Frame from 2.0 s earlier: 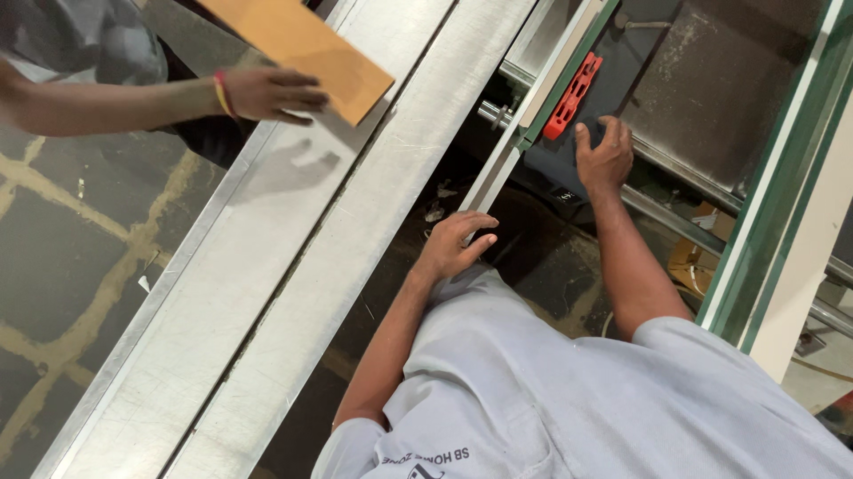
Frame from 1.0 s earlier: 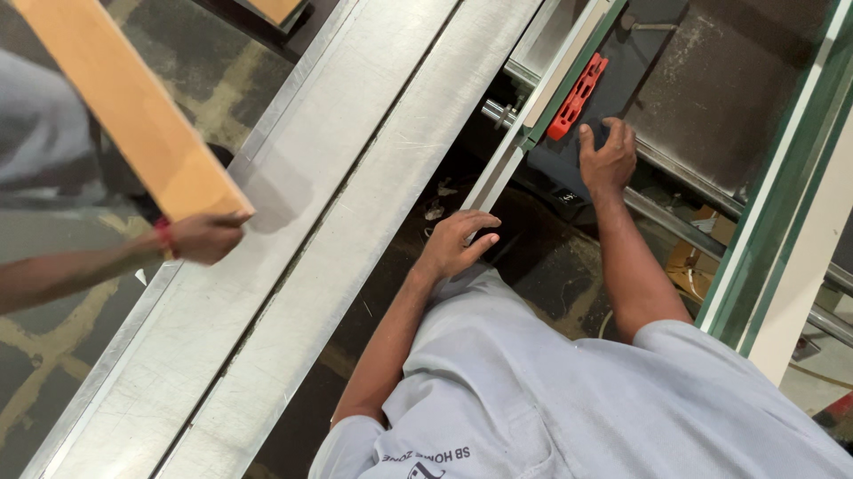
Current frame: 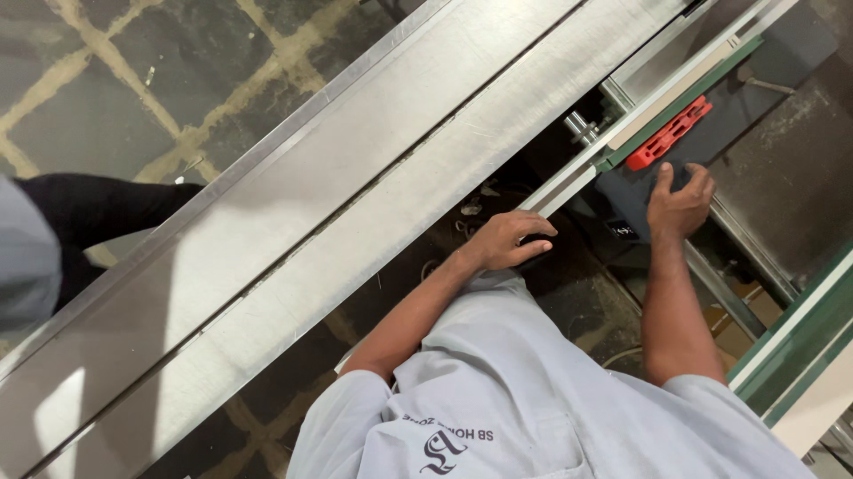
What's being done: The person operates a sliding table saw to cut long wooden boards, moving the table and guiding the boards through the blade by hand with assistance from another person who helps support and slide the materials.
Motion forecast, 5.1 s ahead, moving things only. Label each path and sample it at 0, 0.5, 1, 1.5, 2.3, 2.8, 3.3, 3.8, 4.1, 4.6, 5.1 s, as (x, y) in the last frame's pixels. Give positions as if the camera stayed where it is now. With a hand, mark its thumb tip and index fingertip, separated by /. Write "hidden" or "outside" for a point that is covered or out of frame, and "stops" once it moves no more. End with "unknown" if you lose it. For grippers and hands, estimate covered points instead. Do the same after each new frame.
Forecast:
left hand: (548, 247)/(553, 233) (549, 247)/(553, 234) (549, 244)/(553, 229) (549, 243)/(553, 228) (550, 296)/(548, 286) (489, 260)/(486, 235) (445, 280)/(438, 242) (457, 268)/(448, 245) (457, 268)/(445, 250) (454, 266)/(447, 249) (467, 271)/(455, 250)
right hand: (665, 166)/(690, 166) (663, 164)/(687, 164) (666, 158)/(690, 159) (668, 155)/(692, 157) (616, 226)/(643, 214) (615, 204)/(591, 196) (662, 238)/(644, 236) (660, 230)/(655, 240) (667, 226)/(656, 233) (670, 228)/(654, 234) (668, 221)/(651, 229)

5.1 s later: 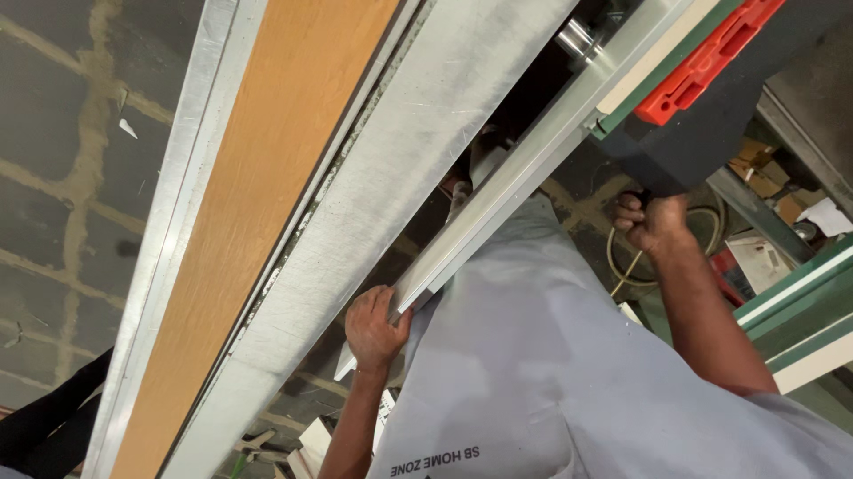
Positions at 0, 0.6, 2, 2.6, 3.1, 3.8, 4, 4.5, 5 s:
long orange-brown wooden board: (243, 206) (243, 206) (354, 227) (389, 241) (398, 243) (424, 219) (381, 255) (322, 302) (390, 199)
long aluminium sliding saw table: (296, 220) (296, 220) (296, 220) (296, 220) (296, 220) (305, 248) (272, 279) (241, 274) (175, 353)
left hand: (409, 305)/(390, 288) (395, 312)/(388, 298) (332, 278)/(278, 258) (371, 275)/(331, 256) (371, 254)/(350, 238) (487, 88)/(464, 61) (484, 151)/(464, 114) (197, 369)/(197, 376) (316, 292)/(290, 285)
right hand: (657, 164)/(635, 180) (684, 158)/(663, 144) (753, 56)/(756, 66) (772, 33)/(770, 43) (774, 28)/(772, 37) (764, 29)/(760, 44) (751, 30)/(745, 46) (729, 101)/(735, 107) (669, 82)/(678, 88)

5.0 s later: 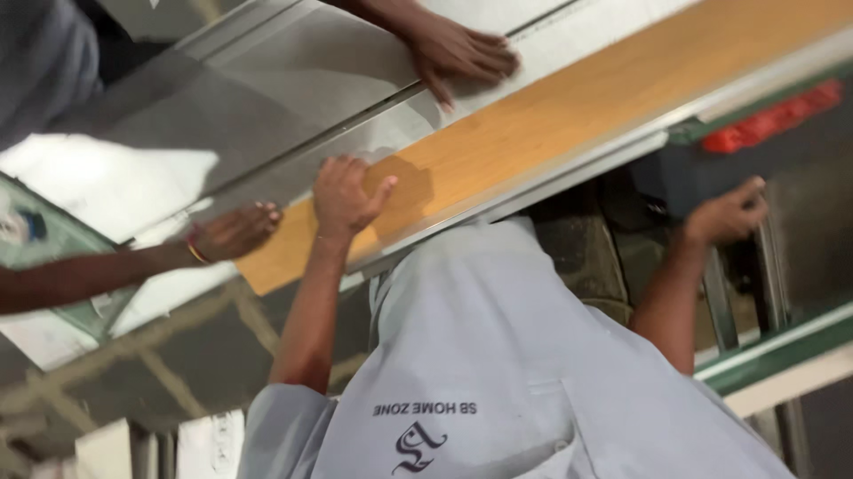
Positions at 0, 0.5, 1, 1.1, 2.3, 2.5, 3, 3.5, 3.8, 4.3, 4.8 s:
long orange-brown wooden board: (533, 133) (674, 89) outside stops
long aluminium sliding saw table: (360, 120) outside stops
left hand: (395, 181)/(367, 162) (608, 233)/(615, 203) (601, 241)/(603, 225) (602, 241)/(604, 225) (602, 233)/(604, 219) (603, 233)/(604, 219) (604, 233)/(606, 219) (598, 231)/(600, 218) (600, 236)/(602, 223) (603, 242)/(600, 232) (602, 235)/(599, 225)
right hand: (767, 177)/(759, 189) (792, 187)/(785, 200) (806, 178)/(804, 194) (805, 176)/(801, 192) (803, 169)/(801, 185) (803, 167)/(804, 185) (805, 165)/(805, 183) (800, 175)/(798, 191) (819, 196)/outside (825, 195)/(808, 209) (799, 174)/(825, 168)

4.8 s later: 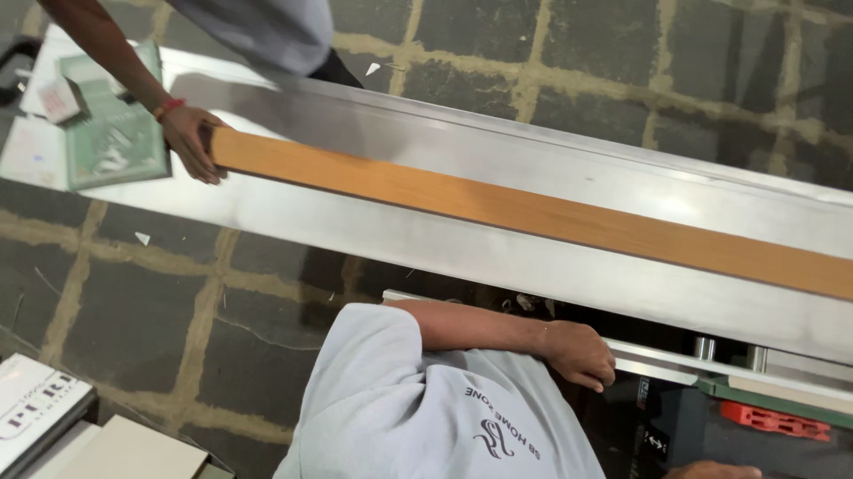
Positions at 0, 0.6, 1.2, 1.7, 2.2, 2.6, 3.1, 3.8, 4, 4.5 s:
long orange-brown wooden board: (533, 213) (533, 213) (533, 213) (527, 242) (527, 271) (512, 271) (393, 266) (401, 276) (408, 281) (415, 276)
long aluminium sliding saw table: (453, 200) (453, 200) (453, 200) (453, 200) (453, 200) (453, 200) (481, 216) (506, 227) (502, 232) (518, 242)
left hand: (598, 392)/(597, 384) (607, 388)/(610, 382) (586, 313)/(591, 305) (489, 231)/(491, 204) (480, 258)/(477, 234) (473, 264)/(473, 237) (514, 306)/(485, 286) (619, 372)/(626, 330) (578, 320)/(587, 292) (317, 209)/(300, 205)
right hand: (747, 454)/(766, 462) (781, 445)/(767, 445) (777, 459)/(783, 475) (804, 447)/(795, 458) (812, 453)/(804, 461) (797, 427)/(790, 436) (682, 255)/(696, 257) (658, 203)/(671, 199) (657, 209)/(669, 205) (651, 219)/(660, 214)

